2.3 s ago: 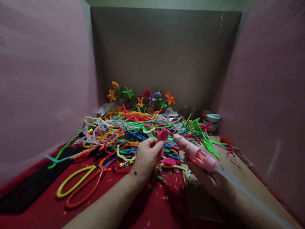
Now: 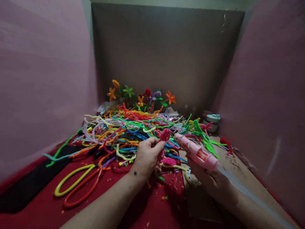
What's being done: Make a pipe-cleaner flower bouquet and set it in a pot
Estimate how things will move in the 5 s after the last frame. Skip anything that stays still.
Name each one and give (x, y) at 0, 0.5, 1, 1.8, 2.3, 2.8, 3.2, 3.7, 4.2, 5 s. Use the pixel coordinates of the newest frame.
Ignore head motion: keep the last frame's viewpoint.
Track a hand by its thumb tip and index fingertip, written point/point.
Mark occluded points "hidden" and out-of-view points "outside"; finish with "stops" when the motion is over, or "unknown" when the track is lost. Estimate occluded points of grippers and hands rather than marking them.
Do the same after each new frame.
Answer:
pink hot glue gun: (198, 153) (198, 153) (197, 154) (196, 155) (197, 155) (196, 156) (195, 156) (193, 157) (194, 157) (192, 159)

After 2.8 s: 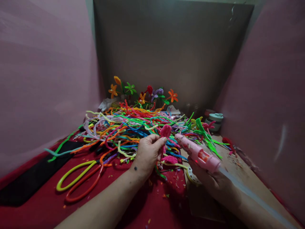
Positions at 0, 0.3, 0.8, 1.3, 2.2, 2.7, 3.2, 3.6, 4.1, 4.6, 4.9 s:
pink pipe-cleaner petal: (165, 132) (165, 131) (165, 131) (165, 131) (164, 131) (164, 131) (165, 131) (165, 130) (171, 135) stops

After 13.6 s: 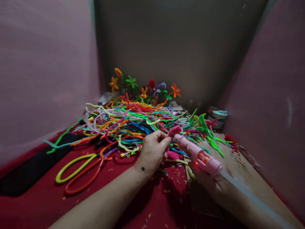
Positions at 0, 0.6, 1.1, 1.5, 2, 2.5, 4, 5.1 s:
pink hot glue gun: hidden (200, 155) (200, 152) (206, 152) (232, 154) (240, 166) (257, 177) (257, 177)
pink pipe-cleaner petal: (174, 131) (174, 131) (174, 130) (171, 127) (170, 124) (171, 124) (205, 126) (199, 135)
pink pipe-cleaner petal: (173, 155) (173, 155) (173, 155) (173, 155) (173, 155) (173, 155) (173, 155) (186, 135)
left hand: (173, 137)/(170, 142) (172, 138)/(170, 142) (171, 137)/(169, 140) (171, 134)/(167, 138) (172, 133)/(169, 135) (174, 133)/(168, 136) (173, 140)/(171, 142) (186, 146)/(177, 146)

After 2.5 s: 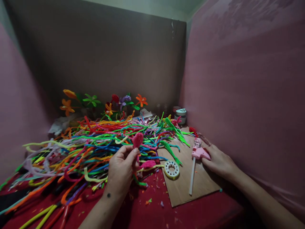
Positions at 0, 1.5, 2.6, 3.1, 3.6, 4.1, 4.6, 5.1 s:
pink hot glue gun: (200, 151) (207, 158) stops
pink pipe-cleaner petal: (138, 140) (164, 134) (162, 141) (160, 145) (159, 148) (159, 151) (156, 153) (156, 152)
pink pipe-cleaner petal: (148, 164) (148, 164) (152, 146) (149, 146) (154, 149) (155, 152) stops
left hand: (141, 148)/(138, 152) (143, 154)/(142, 156) (153, 156)/(147, 159) (154, 155)/(151, 151) (155, 159)/(153, 160) (160, 163)/(155, 166) (161, 165)/(150, 166) (153, 165)/(153, 168)
right hand: (203, 155)/(199, 141) (160, 145)/(160, 145) (160, 151)/(161, 151) (159, 155)/(160, 154) (158, 158)/(159, 157) (157, 162)/(155, 159) (157, 165)/(156, 166) (155, 165)/(155, 171)

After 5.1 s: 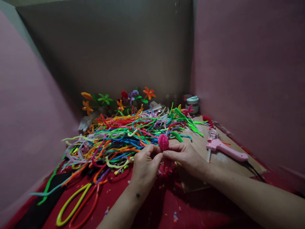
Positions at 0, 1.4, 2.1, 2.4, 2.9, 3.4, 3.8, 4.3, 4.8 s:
pink pipe-cleaner petal: (165, 142) (159, 149) (161, 152) (162, 157) (162, 156) (161, 152) (163, 154) (163, 152) (162, 146)
pink pipe-cleaner petal: (162, 142) (158, 150) (160, 154) (161, 159) (161, 157) (160, 152) (162, 154) (162, 152) (160, 146)
left hand: (163, 154)/(163, 157) (156, 145)/(155, 139) (157, 149)/(157, 143) (158, 154)/(159, 152) (158, 154)/(157, 152) (157, 149)/(157, 148) (160, 151)/(160, 152) (161, 150)/(159, 148) (144, 138)/(141, 134)
right hand: (164, 154)/(164, 160) (165, 158)/(165, 162) (162, 160)/(166, 169) (162, 165)/(163, 172) (163, 162)/(162, 162) (164, 153)/(166, 153) (165, 158)/(163, 156) (166, 154)/(165, 160) (165, 152)/(169, 159)

